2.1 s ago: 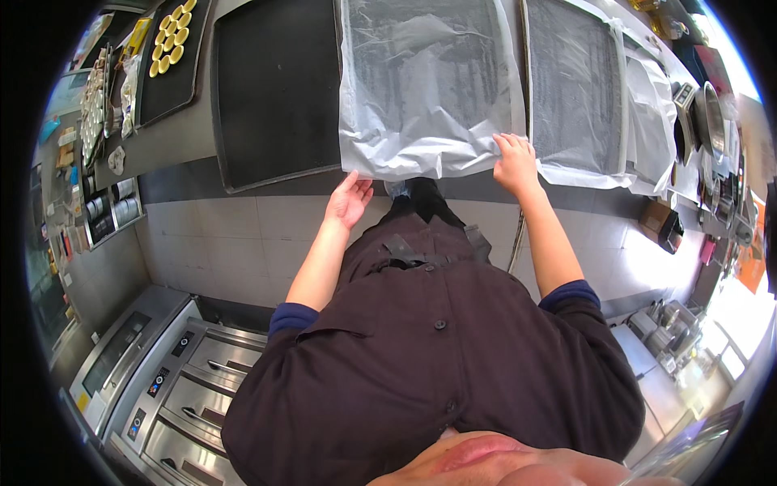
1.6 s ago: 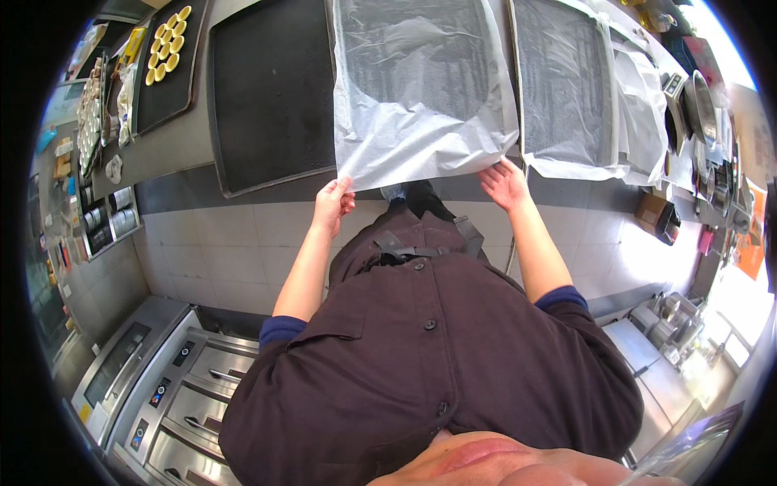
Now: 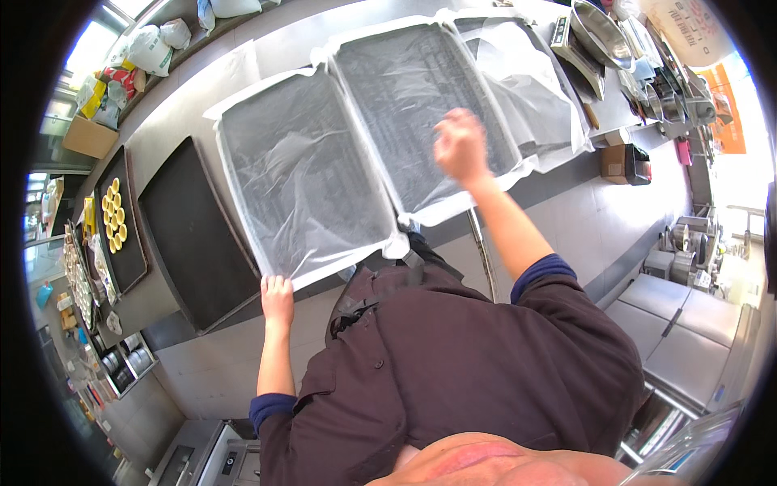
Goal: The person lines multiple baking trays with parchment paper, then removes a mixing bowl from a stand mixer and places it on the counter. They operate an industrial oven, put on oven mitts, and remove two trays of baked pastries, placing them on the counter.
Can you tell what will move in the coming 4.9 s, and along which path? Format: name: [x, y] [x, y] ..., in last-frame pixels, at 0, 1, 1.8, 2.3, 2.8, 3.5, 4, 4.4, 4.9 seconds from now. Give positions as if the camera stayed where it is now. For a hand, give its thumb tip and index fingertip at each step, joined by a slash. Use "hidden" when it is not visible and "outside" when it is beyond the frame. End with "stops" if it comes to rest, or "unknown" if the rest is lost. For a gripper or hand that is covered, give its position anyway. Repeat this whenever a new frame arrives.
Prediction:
parchment-lined baking tray: [303, 176] [310, 159] stops
white parchment paper sheet: [522, 79] [431, 244] [285, 378] [246, 364] [222, 294] [214, 235] [196, 240] stops
left hand: [291, 288]/[289, 286] [381, 299]/[372, 224] [234, 410]/[236, 411] [185, 368]/[187, 361] [150, 280]/[157, 284] [144, 219]/[147, 221] [151, 225]/[141, 219] [190, 242]/[174, 225] [188, 238]/[172, 225]
right hand: [445, 141]/[442, 132] [369, 328]/[364, 326] [400, 356]/[409, 322] [285, 361]/[289, 353] [221, 217]/[223, 216] [222, 133]/[232, 134] [202, 160]/[207, 141] [200, 230]/[193, 206] [202, 218]/[198, 195]

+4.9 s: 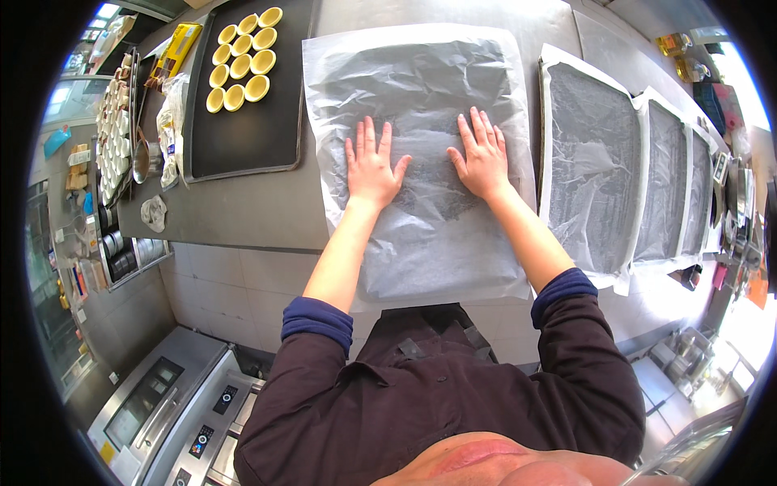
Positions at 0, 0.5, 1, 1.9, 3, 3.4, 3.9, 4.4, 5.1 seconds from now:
black baking tray: [422, 164] [422, 164] [422, 164] [422, 164] [422, 164] [436, 204] [440, 212] [435, 186] [457, 200]
white parchment paper sheet: [422, 168] [424, 166] [425, 167] [425, 164] [426, 176] [426, 181] [430, 187] [425, 173] [457, 200]
left hand: [406, 157]/[384, 123] [369, 95]/[347, 77] [308, 50]/[298, 36] [392, 81]/[385, 65] [392, 281]/[381, 249] [359, 285]/[356, 271] [358, 285]/[350, 275] [391, 303]/[368, 289] [625, 321]/[622, 317]
right hand: [453, 148]/[464, 116] [471, 81]/[481, 65] [510, 43]/[516, 35] [436, 82]/[442, 61] [487, 285]/[491, 265] [511, 278]/[501, 272] [502, 282]/[504, 277] [483, 285]/[483, 279] [645, 337]/[643, 334]

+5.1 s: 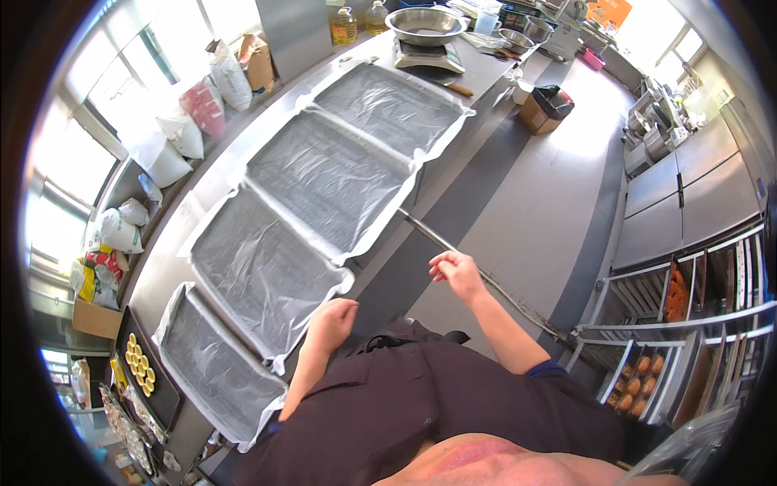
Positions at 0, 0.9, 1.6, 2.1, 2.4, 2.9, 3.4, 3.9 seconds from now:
white plastic dough scrapers: hidden [434, 16] [435, 44] [435, 30] [453, 42] [480, 62] stops
cleaver with wooden handle: [444, 83] [444, 83] [444, 83] [444, 83] [444, 83] [440, 84] [445, 16] [500, 21]
left hand: [346, 307]/[346, 307] [438, 107]/[438, 106] [454, 70]/[445, 73] [445, 64]/[442, 66] [452, 70]/[438, 71] [459, 100]/[456, 106] [480, 39]/[477, 45] [494, 46]/[493, 50]
right hand: [438, 264]/[430, 266] [461, 46]/[456, 44] [430, 48]/[417, 45] [432, 27]/[431, 30] [484, 27]/[478, 29] [482, 71]/[483, 72] [492, 35]/[488, 41] [500, 39]/[500, 43]

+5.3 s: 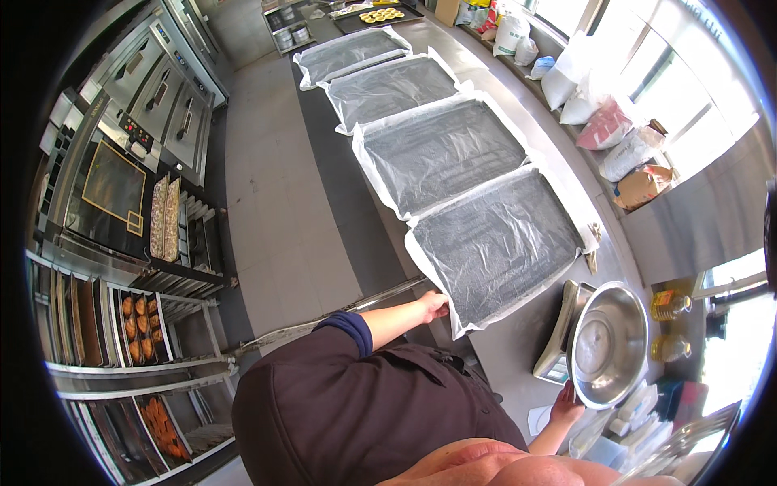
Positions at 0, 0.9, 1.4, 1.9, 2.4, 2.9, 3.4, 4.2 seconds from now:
parchment-lined baking tray: [500, 249] [498, 247] [510, 243] [555, 271] [554, 280] [537, 250] [520, 240] [546, 255]
large steel mixing bowl: [609, 345] [632, 345] [668, 439] [655, 471] [650, 468] stops
digital kitchen scale: [562, 334] [562, 334] [562, 334] [562, 334] [562, 334] [562, 334] [575, 335] [492, 291]
left hand: [450, 301]/[452, 298] [428, 297]/[444, 290] [419, 305]/[435, 302] [476, 315]/[494, 313] [484, 321]/[503, 314] [473, 311]/[491, 302] [459, 308]/[477, 298] [482, 243]/[495, 249]
right hand: [587, 395]/[582, 383] [603, 388]/[599, 382] [636, 455]/[636, 448] [633, 481]/[635, 474] [634, 485]/[638, 471] [635, 475]/[633, 466] [599, 366]/[593, 364] [579, 356]/[574, 343]

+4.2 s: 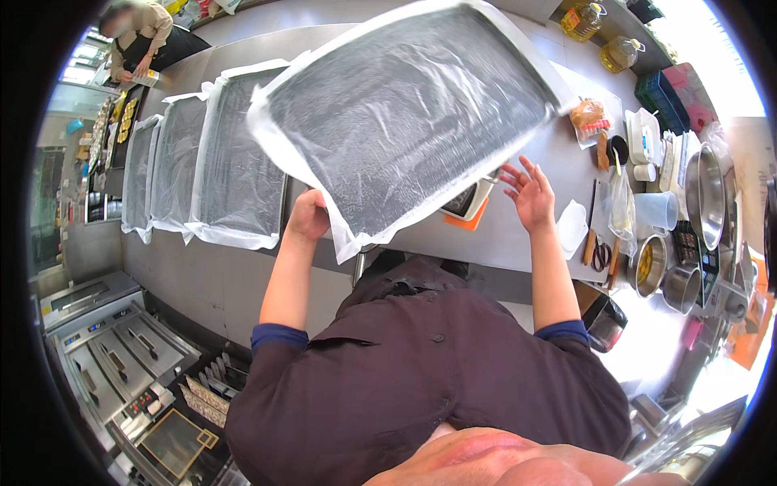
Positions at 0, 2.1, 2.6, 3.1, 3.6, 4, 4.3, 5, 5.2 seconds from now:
parchment-lined baking tray: [407, 115] [428, 104] stops
parchment-lined baking tray: [240, 158] [241, 163] [199, 216] [198, 203] [389, 114] [406, 103] [419, 102] [482, 106] [475, 101]
parchment-lined baking tray: [178, 164] [178, 164] [178, 164] [178, 164] [178, 164] [178, 164] [178, 164] [167, 176] [161, 183]
left hand: [324, 202]/[340, 191] [261, 228]/[261, 225] [199, 298]/[197, 279] [195, 328]/[197, 319] [275, 181]/[293, 169] [280, 191]/[295, 178] [266, 239]/[273, 234] [202, 220]/[206, 217] [204, 219]/[204, 218]
right hand: [536, 170]/[519, 161] [456, 189]/[439, 189] [441, 196]/[422, 198] [384, 199]/[362, 186] [475, 166]/[471, 164] [468, 167]/[464, 158] [481, 168]/[470, 157] [525, 185]/[519, 181] [526, 186]/[528, 186]

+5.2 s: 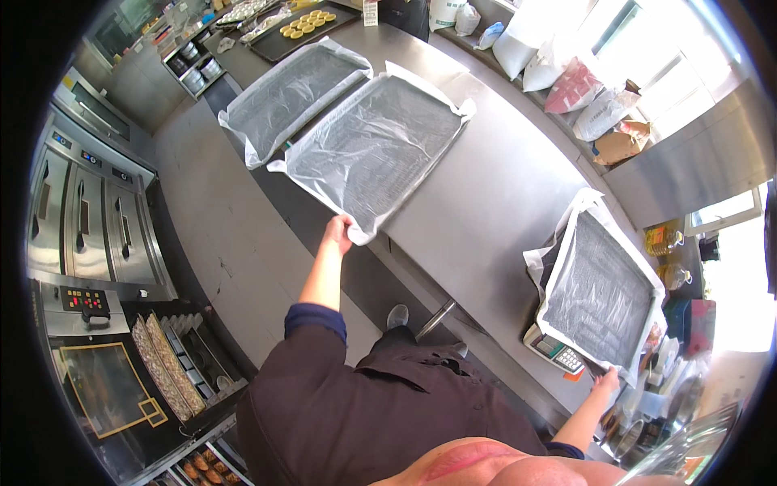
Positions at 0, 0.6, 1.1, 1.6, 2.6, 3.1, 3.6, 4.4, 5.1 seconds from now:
parchment-lined baking tray: [601, 289] [518, 306] [518, 306] [518, 306] [518, 306] hidden hidden hidden hidden
parchment-lined baking tray: [376, 152] [491, 217] [609, 303] [606, 299] [594, 294] [606, 305] stops
black baking tray: [295, 97] [295, 97] [295, 97] [295, 97] [295, 97] [295, 97] [296, 96] [366, 129] [599, 250]
white parchment paper sheet: [295, 97] [295, 97] [295, 97] [295, 97] [295, 97] [295, 97] [296, 96] [366, 129] [599, 250]
left hand: [350, 218]/[352, 216] [353, 268]/[362, 263] [524, 285]/[535, 288] [542, 255]/[543, 259] [549, 234]/[548, 225] [288, 218]/[290, 218] [252, 163]/[258, 165] [268, 186]/[283, 182] [535, 254]/[544, 256]
right hand: [612, 366]/[609, 366] [581, 303]/[576, 291] [622, 352]/[620, 347] [596, 359]/[597, 355] [582, 362]/[576, 358] [529, 374]/[521, 373] [493, 356]/[489, 363] [475, 372]/[471, 372] [521, 416]/[519, 409]

